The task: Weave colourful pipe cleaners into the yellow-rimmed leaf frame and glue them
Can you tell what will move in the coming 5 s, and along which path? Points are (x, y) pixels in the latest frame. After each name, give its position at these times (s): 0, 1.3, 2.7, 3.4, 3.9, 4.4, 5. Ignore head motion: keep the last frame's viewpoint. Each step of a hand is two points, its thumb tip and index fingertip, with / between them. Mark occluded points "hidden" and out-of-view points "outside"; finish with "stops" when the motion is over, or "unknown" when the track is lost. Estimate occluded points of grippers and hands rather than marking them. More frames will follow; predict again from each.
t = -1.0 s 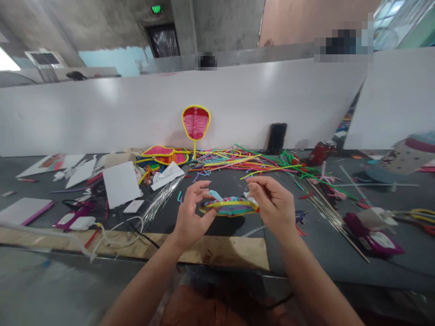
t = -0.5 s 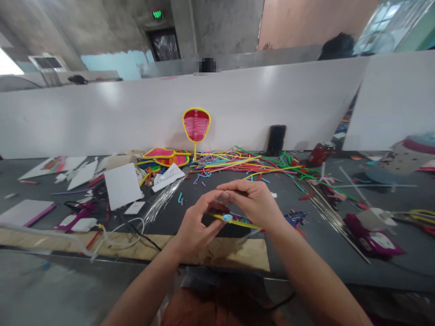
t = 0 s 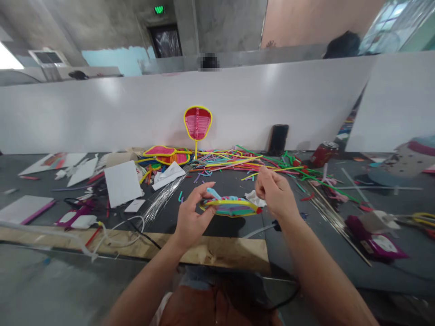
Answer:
teal, purple and blue woven leaf fan with yellow rim: (230, 206) (221, 210) (219, 209) (221, 214) (227, 234) (230, 233) (222, 216)
left hand: (216, 204)/(212, 186) (217, 211)/(212, 202) (217, 212)/(214, 199) (218, 202)/(219, 200) (225, 212)/(225, 209) (219, 202)/(221, 201) (206, 188)/(207, 192)
right hand: (258, 168)/(261, 191) (229, 207)/(217, 204) (228, 206)/(217, 206) (235, 195)/(233, 179) (235, 195)/(228, 193) (239, 199)/(234, 199) (247, 208)/(238, 211)

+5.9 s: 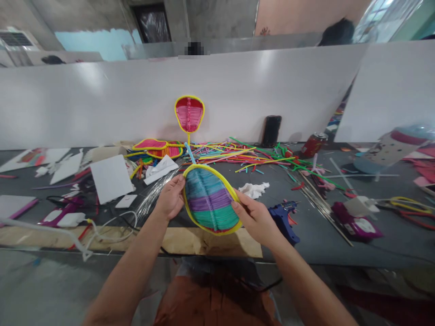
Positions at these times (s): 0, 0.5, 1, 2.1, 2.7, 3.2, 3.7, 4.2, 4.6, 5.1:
teal, purple and blue woven leaf fan with yellow rim: (211, 199) (213, 198) (213, 201) (199, 196) (190, 200) (208, 197) (211, 199) stops
crumpled white tissue: (254, 190) (254, 190) (254, 190) (254, 190) (245, 177) (250, 184) stops
left hand: (188, 177)/(190, 179) (189, 178)/(192, 179) (181, 203)/(196, 208) (189, 225)/(185, 218) (181, 230)/(179, 222) (203, 224)/(199, 217) (213, 230)/(205, 216) (213, 229)/(204, 214) (214, 229)/(204, 215) (200, 220)/(205, 217)
right hand: (233, 203)/(225, 187) (232, 201)/(227, 196) (241, 203)/(226, 199) (244, 199)/(238, 195) (257, 179)/(250, 177) (223, 223)/(219, 217) (219, 225)/(218, 220) (217, 229)/(217, 222) (217, 228)/(218, 221) (224, 220)/(223, 217)

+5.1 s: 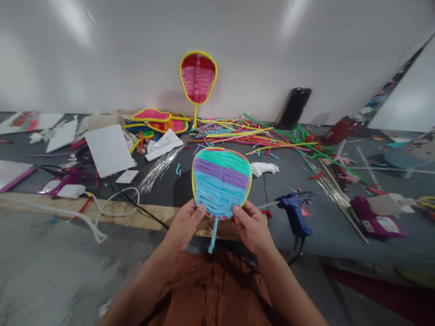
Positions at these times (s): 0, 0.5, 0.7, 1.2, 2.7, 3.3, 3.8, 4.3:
teal, purple and blue woven leaf fan with yellow rim: (222, 182) (223, 182) (224, 182) (223, 185) (180, 186) (169, 193) (191, 193) (214, 194)
crumpled white tissue: (264, 168) (264, 168) (264, 168) (264, 168) (264, 168) (221, 167) (241, 165) (268, 163)
left hand: (207, 205)/(211, 202) (208, 204)/(212, 203) (208, 207)/(215, 206) (206, 210)/(207, 209) (194, 191)/(201, 178) (193, 198)/(198, 191) unknown
right hand: (234, 207)/(231, 203) (233, 209)/(232, 206) (235, 210)/(234, 204) (234, 214)/(233, 207) (258, 215)/(255, 219) (224, 167)/(219, 167) (247, 154)/(241, 147) (238, 164)/(233, 166)

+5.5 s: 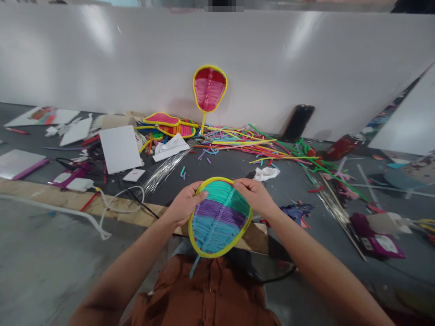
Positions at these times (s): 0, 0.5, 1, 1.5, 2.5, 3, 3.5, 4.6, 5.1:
teal, purple and blue woven leaf fan with yellow rim: (220, 216) (208, 207) (211, 199) (212, 200) (212, 200) (213, 202) (211, 189) (221, 197) (223, 199)
blue hot glue gun: (296, 214) (296, 214) (296, 214) (296, 214) (296, 214) hidden hidden (291, 221) (294, 219)
crumpled white tissue: (266, 173) (266, 173) (267, 177) (278, 175) stops
left hand: (211, 193)/(213, 187) (198, 186)/(198, 184) (196, 180)/(191, 168) (204, 254)/(211, 227) (199, 257)/(206, 228) (171, 211)/(174, 201) (184, 218)/(184, 198) (181, 213)/(188, 206) (194, 226)/(199, 223)
right hand: (233, 183)/(228, 189) (245, 180)/(239, 175) (271, 177)/(259, 175) (246, 210)/(238, 202) (237, 218)/(227, 207) (223, 183)/(222, 175) (223, 168)/(222, 162) (289, 241)/(296, 231) (290, 227)/(301, 216)

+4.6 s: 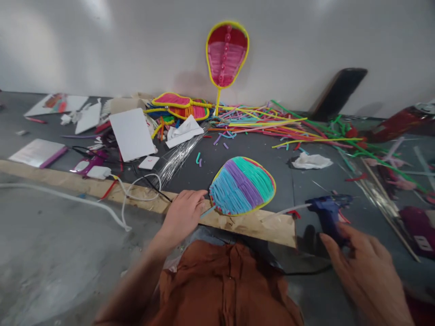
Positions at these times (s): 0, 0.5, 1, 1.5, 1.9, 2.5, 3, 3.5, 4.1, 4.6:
blue hot glue gun: (328, 215) (328, 212) (373, 224) (296, 238) (266, 230) (267, 228) (266, 229) (292, 230) (301, 232) (331, 193)
left hand: (200, 202)/(206, 195) (214, 215)/(219, 212) (223, 209)/(231, 211) (224, 206)/(226, 212) (225, 206)/(225, 212) (224, 206)/(226, 211) (226, 207)/(226, 211) (217, 212)/(229, 211) (214, 212)/(229, 212) (220, 227)/(222, 218)
right hand: (324, 237)/(330, 225) (324, 220)/(336, 208) (352, 227)/(369, 214) (285, 250)/(280, 241) (267, 246)/(259, 247) (263, 241)/(259, 249) (263, 242)/(259, 250) (286, 241)/(278, 249) (298, 243)/(286, 247) (326, 202)/(337, 188)

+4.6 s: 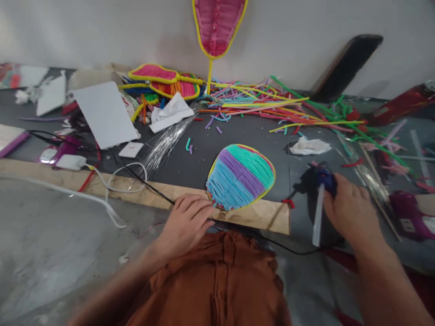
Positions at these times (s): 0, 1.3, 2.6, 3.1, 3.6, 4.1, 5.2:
teal, purple and blue woven leaf fan with yellow rim: (240, 177) (240, 177) (240, 177) (240, 177) (240, 177) (242, 175) (232, 131)
blue hot glue gun: (326, 179) (315, 182) stops
left hand: (211, 219)/(214, 209) (217, 220)/(221, 203) (205, 201)/(211, 185) (206, 199)/(215, 182) (209, 212)/(201, 208) (213, 206)/(209, 215) (244, 185)/(239, 190)
right hand: (320, 188)/(332, 174) (231, 213)/(225, 202) (216, 216)/(216, 198) (219, 209)/(217, 196) (275, 208)/(269, 197) (301, 213)/(292, 213) (248, 208)/(231, 208)

